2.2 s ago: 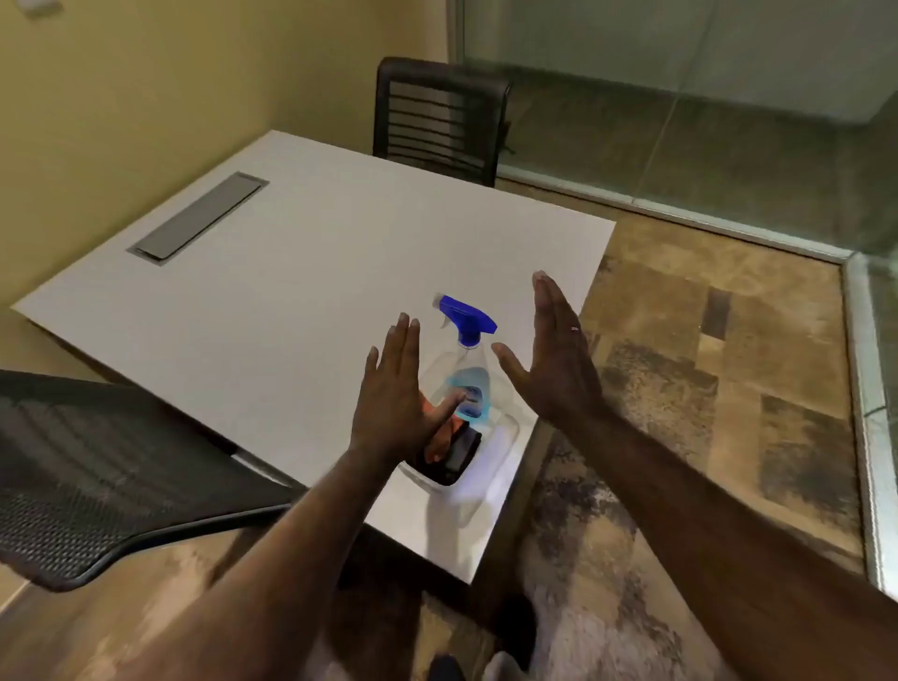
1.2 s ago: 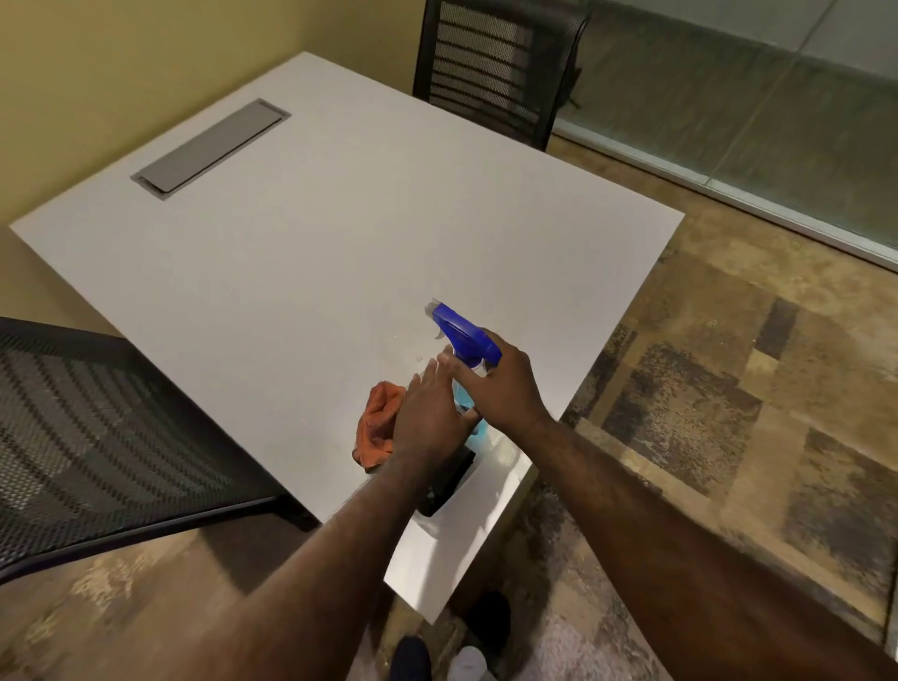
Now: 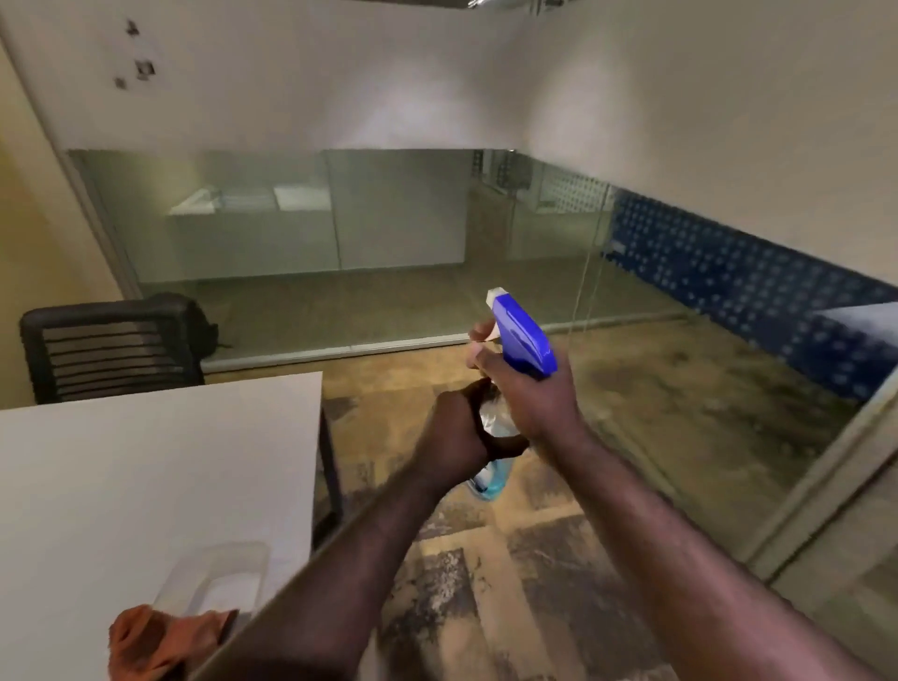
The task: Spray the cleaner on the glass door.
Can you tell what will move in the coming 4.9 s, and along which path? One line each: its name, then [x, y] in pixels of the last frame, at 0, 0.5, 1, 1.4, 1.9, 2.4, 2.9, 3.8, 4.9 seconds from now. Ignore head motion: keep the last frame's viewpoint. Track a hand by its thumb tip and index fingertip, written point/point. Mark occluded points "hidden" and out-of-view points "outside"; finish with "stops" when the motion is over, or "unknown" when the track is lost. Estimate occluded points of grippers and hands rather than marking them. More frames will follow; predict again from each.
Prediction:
clear spray bottle with blue trigger head: [498, 410] outside outside outside outside outside hidden hidden outside
left hand: [524, 447]/[512, 398] outside outside outside outside unknown
right hand: [472, 347]/[479, 341] outside outside outside outside unknown

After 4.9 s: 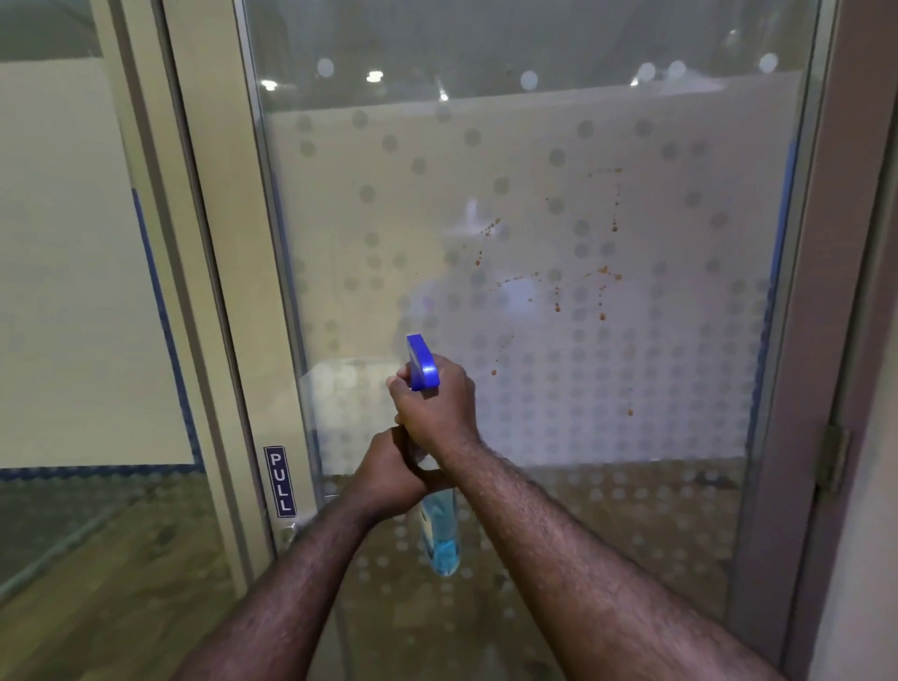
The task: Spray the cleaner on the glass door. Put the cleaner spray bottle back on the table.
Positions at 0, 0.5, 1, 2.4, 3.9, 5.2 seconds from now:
clear spray bottle with blue trigger head: [432, 463] [500, 482] [660, 502] outside hidden hidden
left hand: [460, 468]/[448, 431] [526, 495]/[521, 461] [700, 524]/[688, 476] outside unknown
right hand: [393, 382]/[399, 382] [466, 399]/[478, 402] [636, 411]/[650, 416] outside unknown

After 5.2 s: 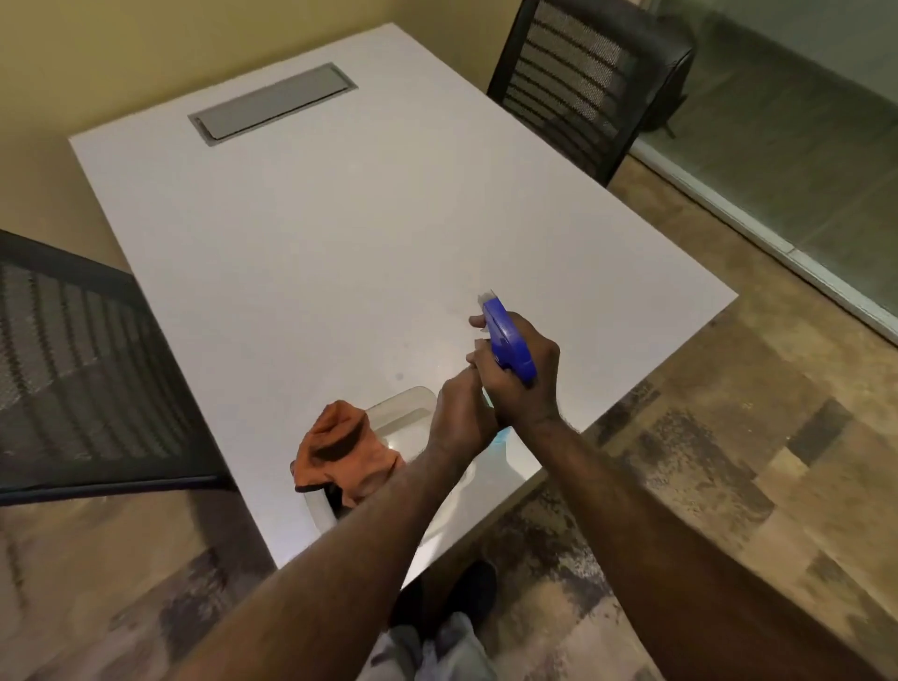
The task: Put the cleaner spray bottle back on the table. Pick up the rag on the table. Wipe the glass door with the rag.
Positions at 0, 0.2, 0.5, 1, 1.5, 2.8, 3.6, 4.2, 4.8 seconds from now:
orange and gray rag with black trim: [345, 455] [345, 455] [345, 455] [345, 455] [345, 455] [332, 434] outside hidden hidden
left hand: [514, 395]/[502, 369] [511, 395]/[499, 372] [513, 387]/[503, 367] [499, 435]/[461, 362] [340, 450]/[321, 396] [274, 415]/[275, 373] outside unknown
right hand: [478, 344]/[480, 315] [477, 348]/[480, 324] [479, 346]/[487, 322] [460, 387]/[510, 334] [412, 480]/[454, 454] [391, 464]/[396, 451] unknown

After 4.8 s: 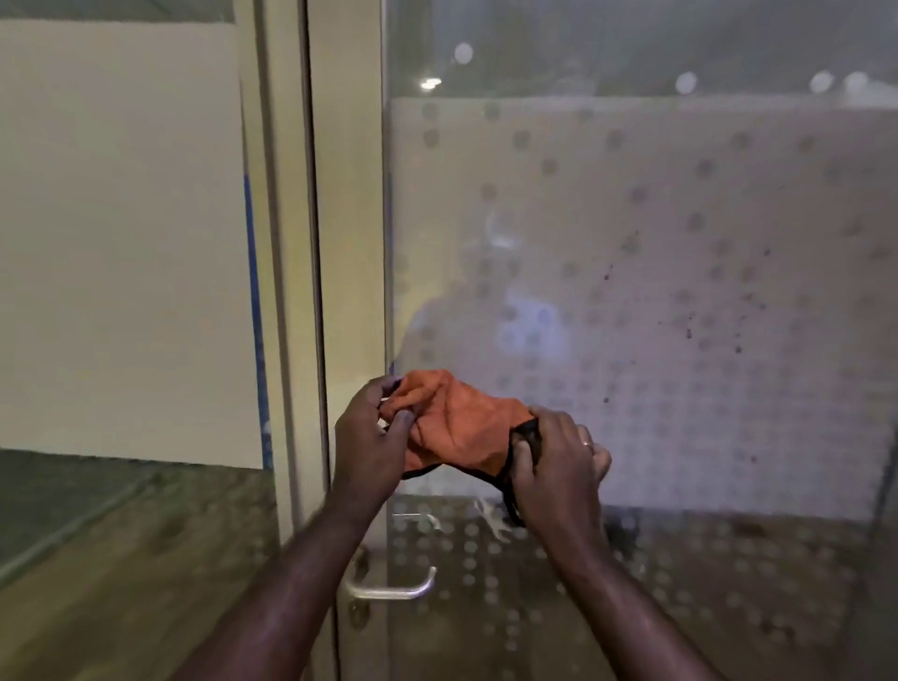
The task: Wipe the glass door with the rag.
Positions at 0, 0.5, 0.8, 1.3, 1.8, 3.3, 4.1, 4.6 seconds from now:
orange and gray rag with black trim: [457, 425] [539, 376] [509, 379] [545, 361] [576, 314] [653, 250] [748, 196] [721, 287]
left hand: [411, 404]/[413, 372] [509, 352]/[523, 322] [460, 330]/[449, 296] [467, 326]/[451, 287] [467, 326]/[446, 286] [487, 326]/[464, 278] stops
right hand: [527, 443]/[529, 406] [515, 419]/[530, 360] [509, 417]/[513, 367] [560, 392]/[564, 340] [576, 349]/[573, 290] [650, 290]/[654, 225] [763, 238]/[758, 166] [744, 325]/[739, 262]

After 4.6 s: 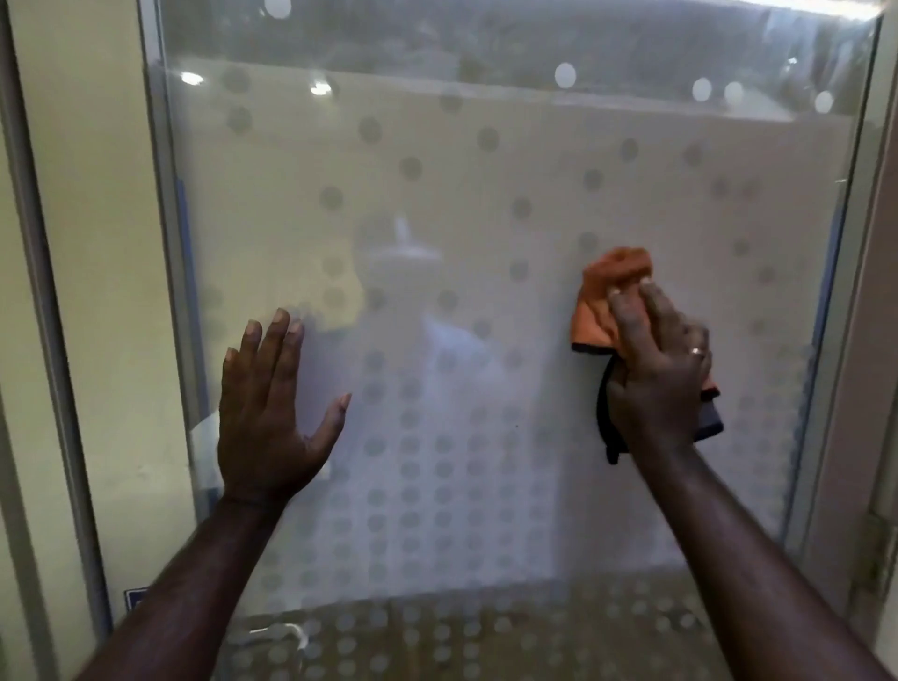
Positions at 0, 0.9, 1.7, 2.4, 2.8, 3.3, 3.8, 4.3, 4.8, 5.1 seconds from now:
orange and gray rag with black trim: [617, 320] [498, 435] [359, 469] [517, 280] [680, 349] [684, 494] [629, 402] [637, 513] [695, 424] [523, 500]
left hand: [339, 387]/[288, 324] [338, 389]/[288, 326] [316, 394]/[278, 328] [296, 390]/[255, 324] [305, 403]/[259, 333] [362, 441]/[321, 367] [418, 443]/[380, 368] [423, 437]/[374, 366] [414, 435]/[371, 361] [340, 435]/[286, 369]
right hand: [645, 364]/[635, 291] [499, 487]/[489, 417] [355, 490]/[329, 460] [541, 322]/[536, 246] [687, 400]/[692, 333] [665, 538]/[695, 481] [655, 434]/[653, 382] [626, 548]/[638, 499] [685, 468]/[709, 421] [532, 537]/[522, 486]

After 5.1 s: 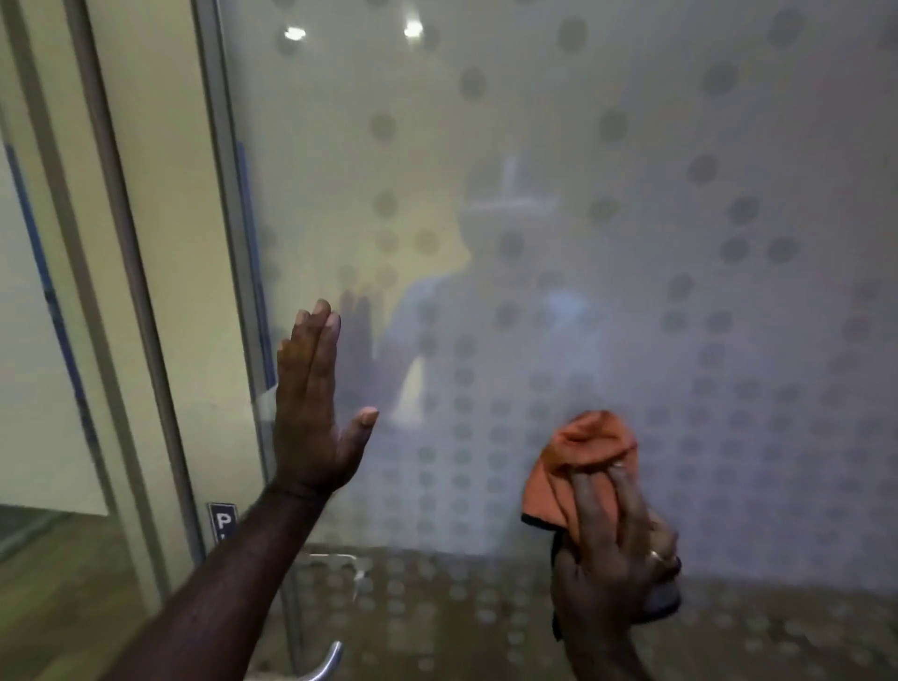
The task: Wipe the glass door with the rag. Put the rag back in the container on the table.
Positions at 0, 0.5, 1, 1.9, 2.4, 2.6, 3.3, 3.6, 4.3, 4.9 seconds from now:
orange and gray rag with black trim: [582, 480] [591, 377] [367, 452] outside hidden hidden hidden hidden hidden hidden
left hand: [376, 388]/[330, 315] [334, 400]/[298, 330] [269, 441]/[250, 364] outside unknown
right hand: [589, 522]/[581, 465] [586, 439]/[572, 369] [388, 477]/[345, 429] outside unknown

